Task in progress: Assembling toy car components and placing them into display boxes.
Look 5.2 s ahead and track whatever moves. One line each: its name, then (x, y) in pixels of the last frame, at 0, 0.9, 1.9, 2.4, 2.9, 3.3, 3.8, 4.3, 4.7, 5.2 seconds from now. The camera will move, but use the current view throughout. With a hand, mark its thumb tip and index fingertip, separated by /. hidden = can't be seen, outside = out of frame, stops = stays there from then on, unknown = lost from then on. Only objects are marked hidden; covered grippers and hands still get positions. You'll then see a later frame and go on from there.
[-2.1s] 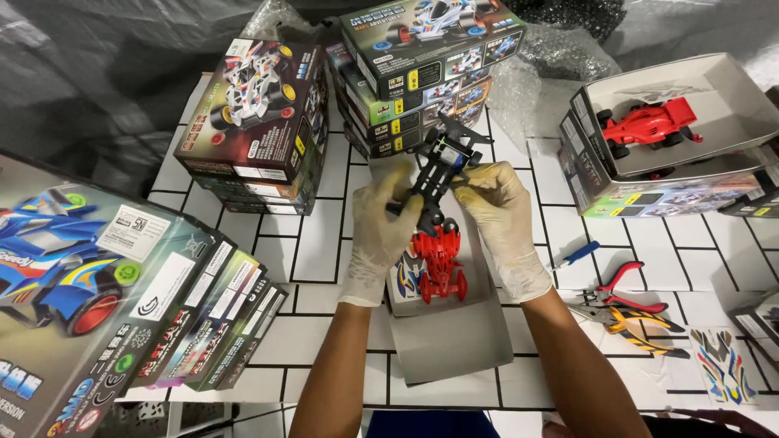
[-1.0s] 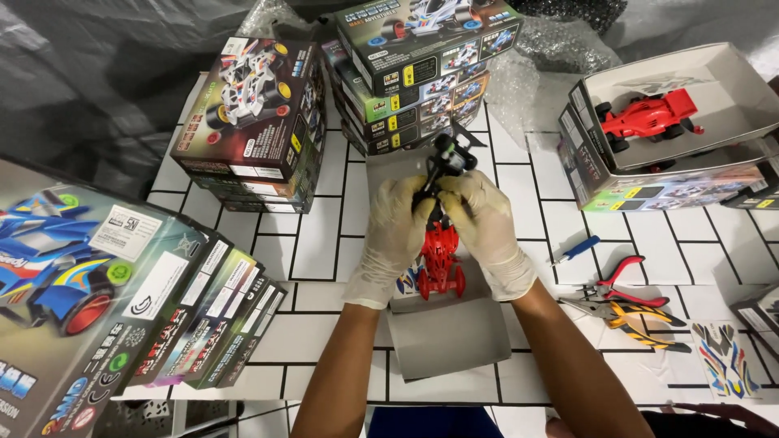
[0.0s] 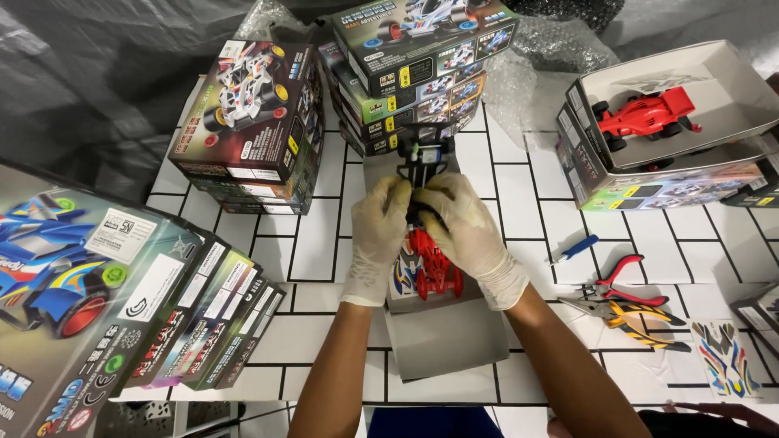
black toy car chassis: (422, 170) (419, 180) (402, 189) (402, 188) (400, 189) (393, 188) (401, 181) (422, 199) (415, 213) (420, 225)
small black toy wheel: (447, 144) (440, 163) (427, 149) (433, 151) (427, 149) (420, 144) (431, 148) (451, 173) (448, 182) (452, 185)
small black toy wheel: (405, 146) (408, 159) (390, 155) (395, 156) (389, 154) (385, 154) (398, 157) (426, 169) (403, 184) (401, 190)
small motor with black housing: (427, 155) (426, 168) (414, 160) (418, 162) (413, 159) (407, 156) (418, 161) (423, 179) (426, 192) (430, 196)
left hand: (408, 183)/(410, 184) (411, 192)/(403, 193) (396, 185)/(396, 186) (400, 186)/(398, 180) (394, 184)/(395, 182) (391, 181)/(390, 180) (399, 182)/(396, 180) (426, 199)/(422, 194) (414, 188)/(408, 175) (420, 187)/(413, 182)
right hand: (422, 210)/(416, 197) (424, 229)/(423, 221) (422, 206)/(422, 198) (421, 208)/(423, 211) (423, 208)/(425, 209) (417, 210)/(420, 206) (414, 215)/(414, 218) (443, 185)/(465, 154) (430, 190)/(455, 180) (439, 181)/(443, 183)

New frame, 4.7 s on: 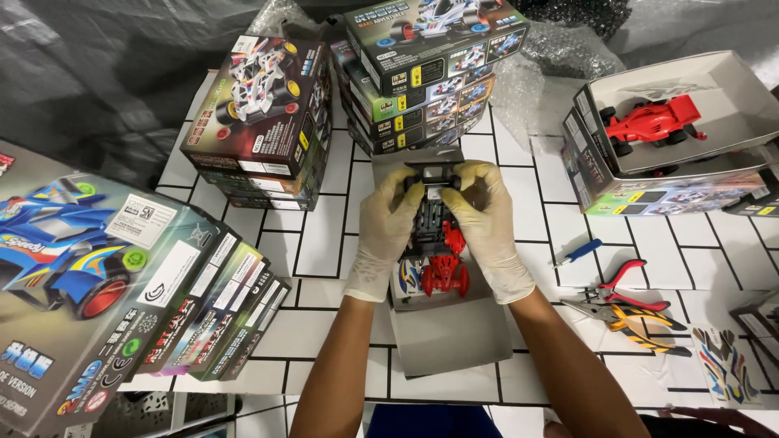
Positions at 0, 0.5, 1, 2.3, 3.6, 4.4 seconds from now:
black toy car chassis: (431, 207) (435, 223) (439, 242) (396, 240) (411, 237) (411, 237)
small black toy wheel: (455, 181) (459, 185) hidden (474, 196) hidden hidden
small motor with black housing: (433, 191) (437, 195) (428, 205) hidden (410, 210) (410, 210)
left hand: (422, 187)/(415, 174) (427, 186)/(421, 181) (413, 197)/(407, 201) (399, 199)/(389, 198) (400, 194)/(393, 201) (463, 221)/(457, 196)
right hand: (438, 189)/(462, 179) (446, 181)/(450, 182) (440, 192)/(435, 188) (464, 193)/(452, 189) (432, 217)/(440, 216) (468, 192)/(439, 165)

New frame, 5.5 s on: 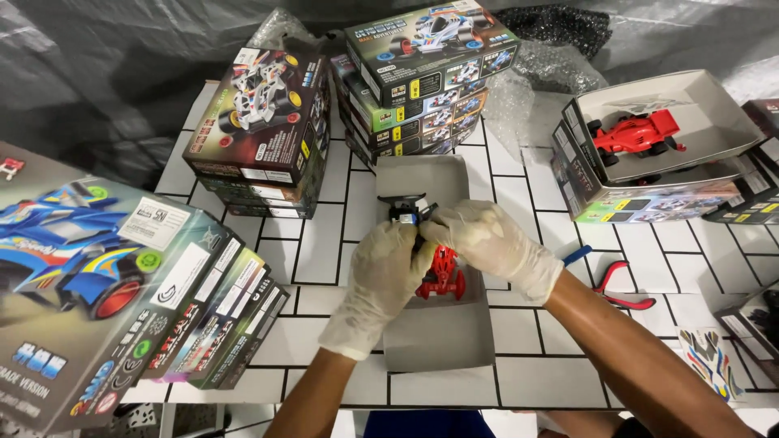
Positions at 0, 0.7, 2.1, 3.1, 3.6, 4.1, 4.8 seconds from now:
left hand: (435, 237)/(417, 246) (417, 211)/(398, 206) (431, 219)/(427, 217) (429, 229)/(434, 215) (432, 217)/(439, 204) (431, 222)/(422, 217) (437, 226)/(430, 224)
right hand: (430, 222)/(441, 234) (422, 216)/(422, 195) (437, 217)/(441, 219) (464, 206)/(456, 203) (428, 225)/(435, 223) (431, 222)/(433, 220) (442, 220)/(444, 222)

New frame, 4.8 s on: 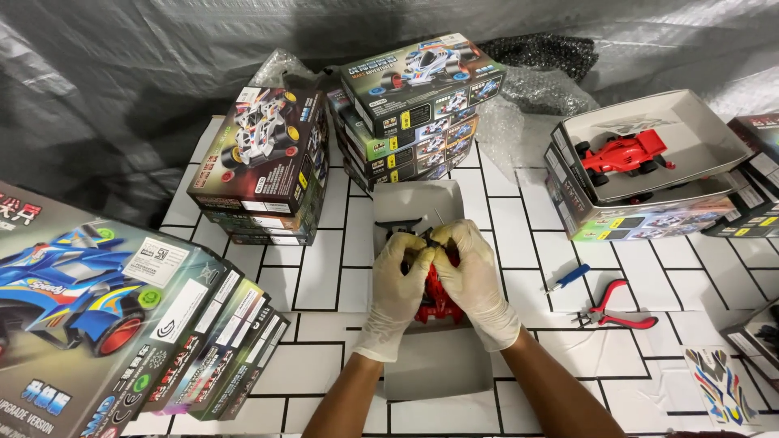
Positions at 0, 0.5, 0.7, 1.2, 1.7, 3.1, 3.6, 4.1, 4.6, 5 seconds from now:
black toy car chassis: (403, 237) (403, 237) (403, 237) (401, 260) (414, 245) (408, 248) (406, 243) (403, 260) stops
small motor with black housing: hidden (402, 243) (402, 243) (405, 239) hidden (421, 237) (420, 252) (419, 334) (312, 389) hidden
left hand: (430, 250)/(423, 247) (388, 236)/(392, 229) (378, 239)/(373, 239) (395, 251)/(381, 247) (436, 253)/(419, 235) (426, 248)/(415, 226) (433, 258)/(425, 243) (435, 347)/(430, 344) (343, 356)/(356, 353) (415, 327)/(402, 319)
right hand: (435, 243)/(437, 245) (464, 233)/(458, 230) (456, 228)/(450, 223) (417, 255)/(421, 251) (424, 243)/(433, 246) (427, 232)/(424, 227) (434, 250)/(431, 260) (434, 327)/(445, 334) (526, 311)/(550, 302) (452, 232)/(452, 217)

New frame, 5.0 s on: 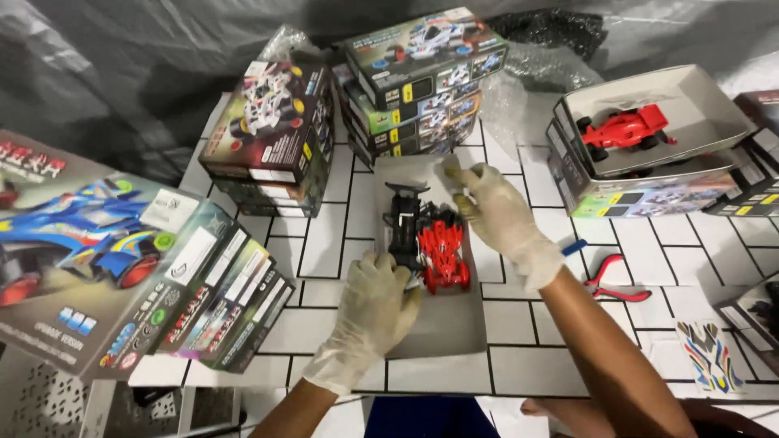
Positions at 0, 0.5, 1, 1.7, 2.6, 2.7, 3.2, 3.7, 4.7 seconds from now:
black toy car chassis: (404, 227) (405, 241) (422, 206) (402, 201) stops
left hand: (415, 294)/(403, 287) (407, 250)/(388, 232) (418, 219)/(406, 194) (402, 208)/(394, 203) (401, 207)/(390, 200) (402, 207)/(391, 200) (404, 211)/(394, 208) (400, 208)/(391, 211) (397, 208)/(386, 200)
right hand: (453, 207)/(453, 191) (417, 207)/(422, 201) (442, 167)/(444, 170) (412, 192)/(420, 191) (418, 193)/(426, 197) (421, 194)/(428, 196) (422, 196)/(430, 203) (423, 192)/(429, 193) (432, 184)/(435, 178)

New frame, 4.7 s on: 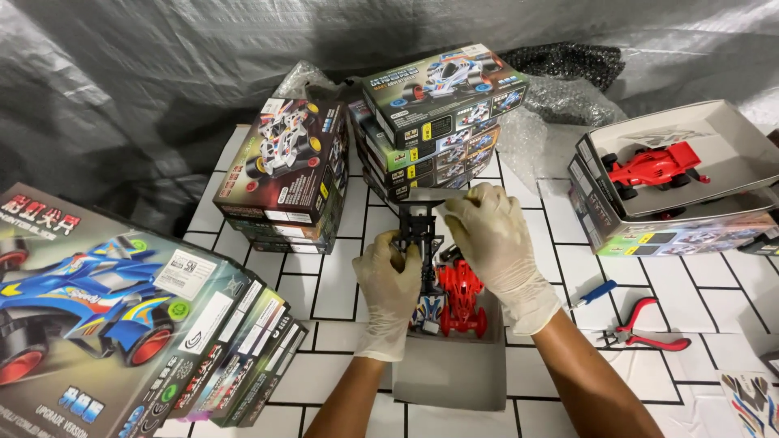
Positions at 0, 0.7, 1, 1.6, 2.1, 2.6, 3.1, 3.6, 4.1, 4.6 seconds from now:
black toy car chassis: (420, 243) (415, 240) (416, 236) (419, 230) (402, 242) (400, 246) (402, 246) (397, 244) (399, 244) (392, 240)
left hand: (414, 248)/(403, 240) (415, 246)/(408, 240) (375, 227)/(364, 216) (420, 250)/(406, 226) (405, 255)/(390, 240) (411, 259)/(391, 243) (411, 256)/(395, 261) (405, 253)/(387, 261) (408, 255)/(389, 262) (399, 250)/(383, 261)
right hand: (450, 221)/(454, 216) (425, 237)/(437, 234) (483, 251)/(483, 248) (438, 241)/(436, 231) (416, 248)/(415, 238) (413, 249)/(419, 244) (415, 243)/(422, 243) (410, 238)/(415, 236) (418, 250)/(425, 251) (406, 252)/(413, 245)

